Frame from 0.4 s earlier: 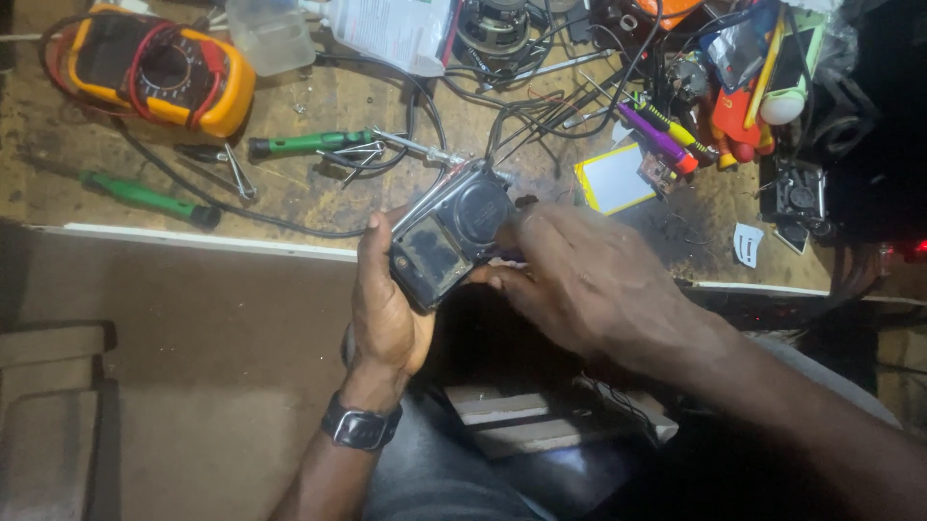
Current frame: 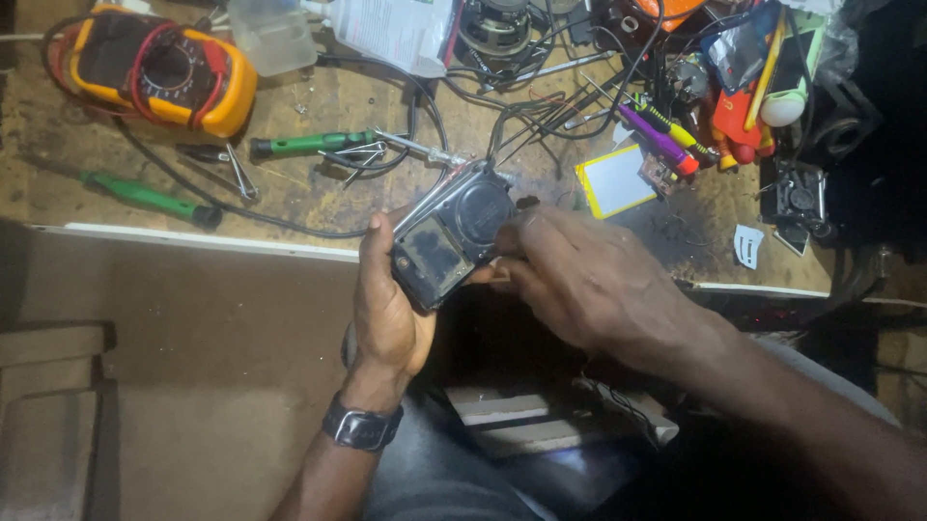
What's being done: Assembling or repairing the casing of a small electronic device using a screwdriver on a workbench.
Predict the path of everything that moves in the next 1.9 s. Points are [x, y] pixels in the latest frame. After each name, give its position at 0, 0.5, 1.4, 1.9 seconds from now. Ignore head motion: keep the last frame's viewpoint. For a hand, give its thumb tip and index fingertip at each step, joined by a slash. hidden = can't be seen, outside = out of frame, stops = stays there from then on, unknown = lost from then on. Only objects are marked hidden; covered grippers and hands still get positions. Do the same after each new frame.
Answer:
right hand: [508, 267]/[521, 253] [542, 274]/[512, 241] [526, 242]/[511, 214] [591, 200]/[582, 185]

